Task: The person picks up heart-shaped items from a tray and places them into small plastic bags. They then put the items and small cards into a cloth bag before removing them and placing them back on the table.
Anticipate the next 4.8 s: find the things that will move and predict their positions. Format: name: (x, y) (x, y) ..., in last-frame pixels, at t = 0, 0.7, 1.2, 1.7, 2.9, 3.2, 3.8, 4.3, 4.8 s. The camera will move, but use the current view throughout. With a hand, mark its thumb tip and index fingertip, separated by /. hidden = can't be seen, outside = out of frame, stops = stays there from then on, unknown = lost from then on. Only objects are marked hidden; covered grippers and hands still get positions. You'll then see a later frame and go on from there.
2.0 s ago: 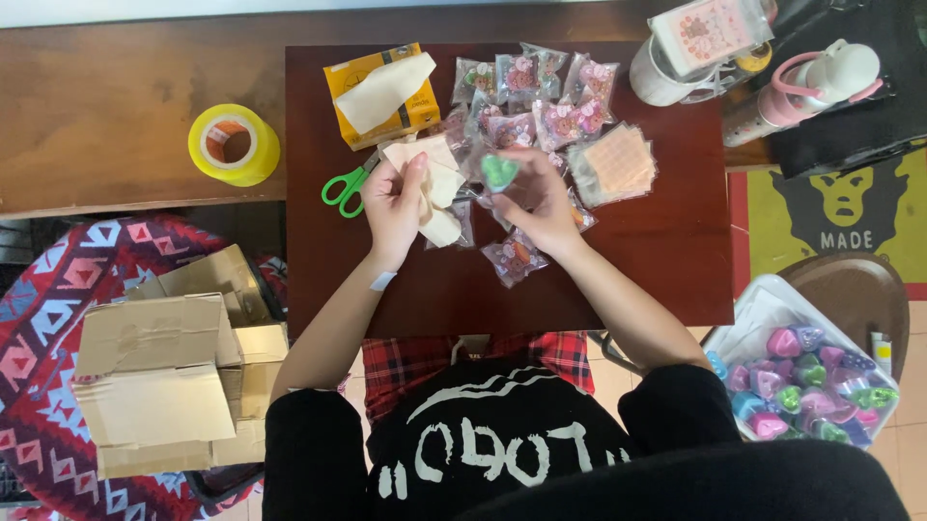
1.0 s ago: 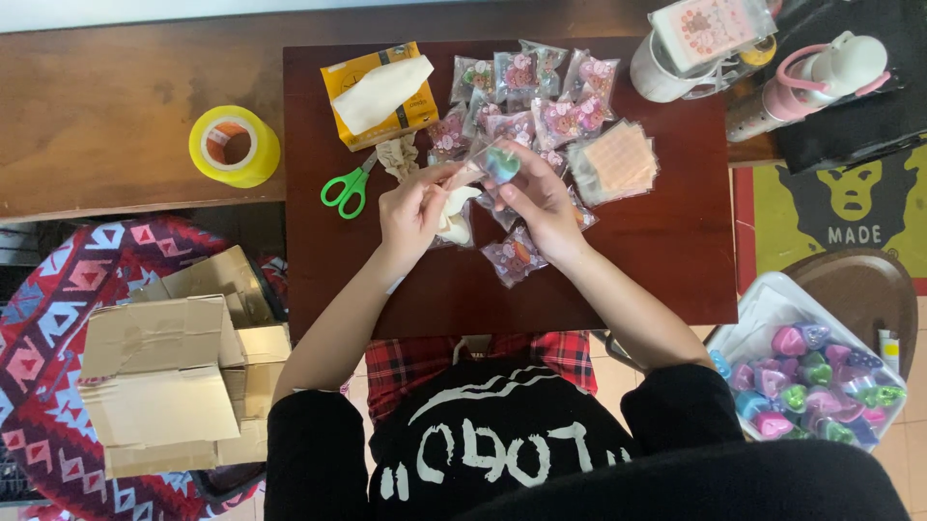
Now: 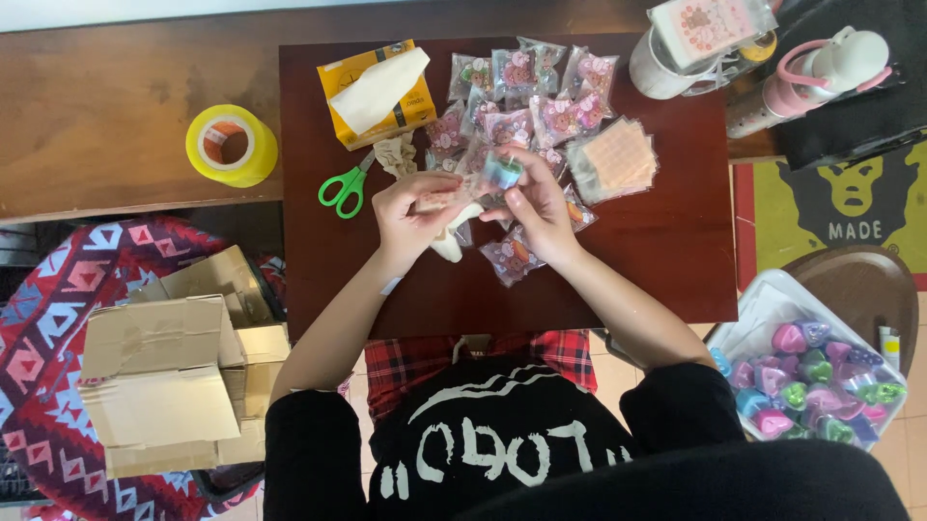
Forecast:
green heart-shaped item: (503, 171) (470, 197) (470, 182) (466, 196) (470, 186) (469, 202) (475, 206) (480, 199) (480, 195)
small clear printed bag with cream flap: (471, 171) (474, 157) (468, 142) (470, 157) (487, 152) (489, 158) (477, 158) stops
left hand: (461, 198)/(448, 185) (451, 187)/(450, 172) (459, 185)/(454, 176) (451, 183)/(450, 175) (451, 178)/(447, 171) (451, 180)/(448, 172) (449, 179)/(443, 166) (462, 186)/(447, 155) (463, 184)/(445, 160)
right hand: (508, 192)/(502, 151) (471, 218)/(470, 179) (476, 206)/(479, 171) (466, 220)/(464, 194) (475, 208)/(477, 175) (475, 217)/(475, 199) (480, 225)/(463, 184) (475, 214)/(478, 182) (478, 210)/(483, 174)

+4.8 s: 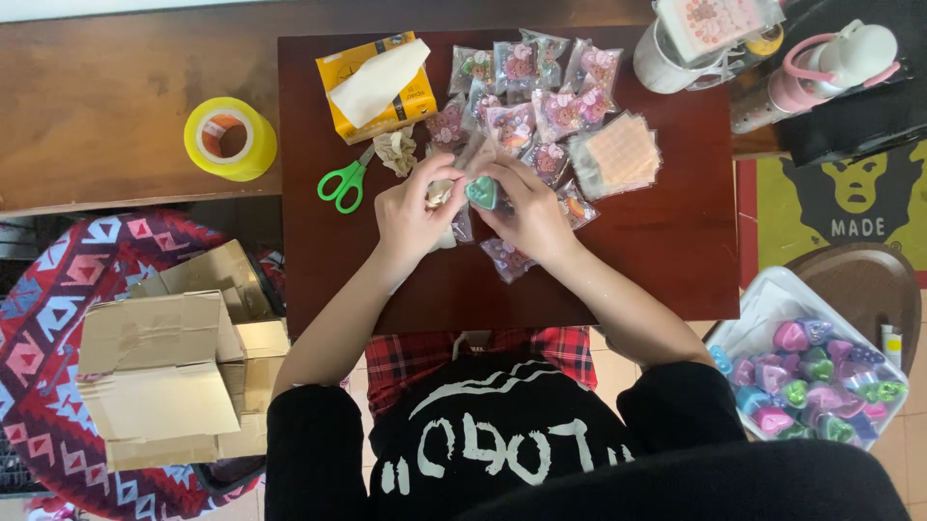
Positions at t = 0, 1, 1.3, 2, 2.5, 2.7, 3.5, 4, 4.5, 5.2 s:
green heart-shaped item: (481, 191) (483, 183) (482, 187) (478, 185) (543, 128) (562, 117) (551, 111) stops
small clear printed bag with cream flap: (481, 149) (486, 134) (488, 143) (485, 155) (515, 189) (535, 169) (526, 167) stops
cream tissue sheet: (440, 217) (449, 232) (450, 233) (448, 237) (469, 245) (463, 243) (494, 247) (492, 210) (478, 199) (472, 196)
filled bag with pink-purple heart: (508, 259) (508, 259) (508, 259) (508, 259) (508, 259) (508, 259) (508, 259) (539, 249) (510, 237) (508, 240)
left hand: (464, 179)/(445, 156) (463, 183)/(462, 171) (462, 186)/(463, 175) (458, 180)/(458, 171) (482, 208)/(470, 187) (482, 202)/(470, 196) (493, 228)/(491, 223) (530, 281)/(515, 224) (498, 236)/(506, 211) (502, 268)/(505, 215)
right hand: (479, 206)/(484, 170) (472, 204)/(489, 153) (473, 204)/(488, 168) (472, 209)/(493, 176) (531, 141)/(568, 105) (550, 126)/(587, 94) (539, 126)/(579, 93) stops

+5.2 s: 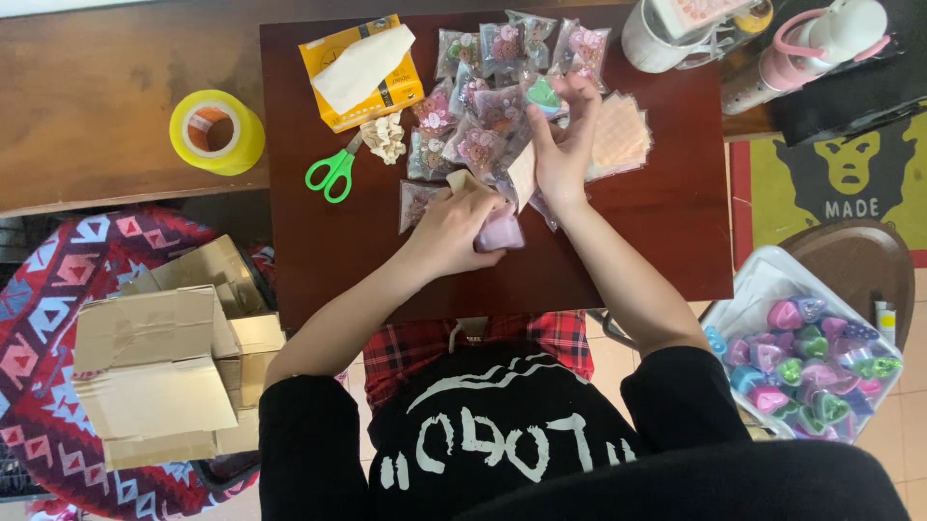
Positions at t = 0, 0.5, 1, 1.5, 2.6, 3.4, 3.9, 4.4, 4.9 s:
green heart-shaped item: (543, 94) (539, 104) (538, 137) (470, 176) (477, 174) (470, 164) (465, 158) hidden hidden
small clear printed bag with cream flap: (519, 153) (513, 169) (476, 183) (450, 168) (455, 164) (457, 174) (464, 165) stops
cream tissue sheet: (463, 185) (462, 239) stops
left hand: (495, 258)/(497, 204) (507, 243)/(491, 186) (471, 192)/(467, 184) (455, 189)/(437, 188) (458, 188)/(467, 173) (462, 189)/(455, 158) (450, 173)/(443, 144) (453, 175)/(445, 159) (448, 174)/(445, 162)
right hand: (532, 111)/(571, 77) (528, 119)/(567, 82) (521, 152)/(566, 118) (469, 199)/(492, 159) (471, 195)/(472, 148) (479, 190)/(472, 167) (489, 167)/(488, 164) (484, 171)/(485, 165) (493, 163)/(486, 143)

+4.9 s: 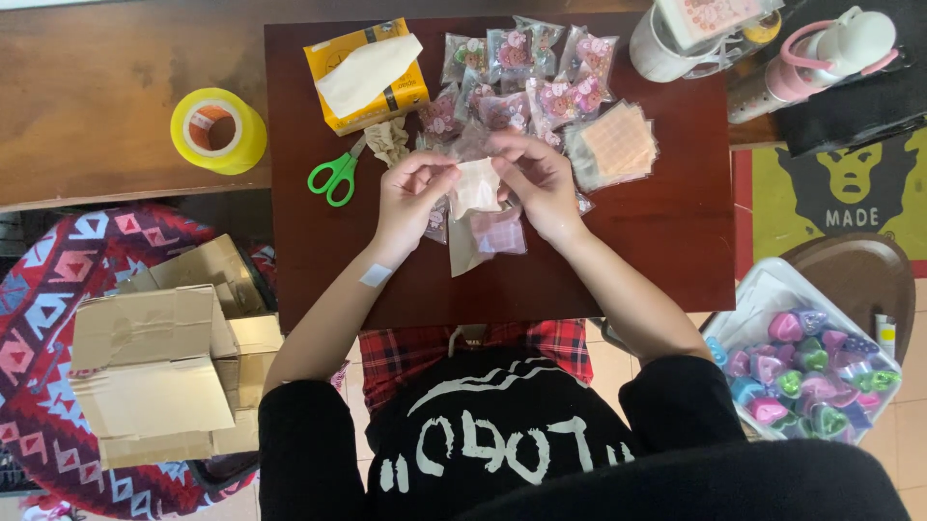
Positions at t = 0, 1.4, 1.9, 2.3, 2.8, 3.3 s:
small clear printed bag with cream flap: (475, 171) (479, 167) (489, 139) (498, 140) (506, 134) (506, 134)
left hand: (453, 176)/(450, 164) (455, 175)/(444, 134) (445, 169)/(440, 152) (444, 168)/(448, 158) (412, 138)/(417, 129) (407, 134)/(402, 97)
right hand: (498, 166)/(492, 145) (499, 165)/(502, 147) (485, 181)/(492, 163) (535, 155)/(512, 141) (585, 97)/(577, 86) (609, 139)/(624, 100)

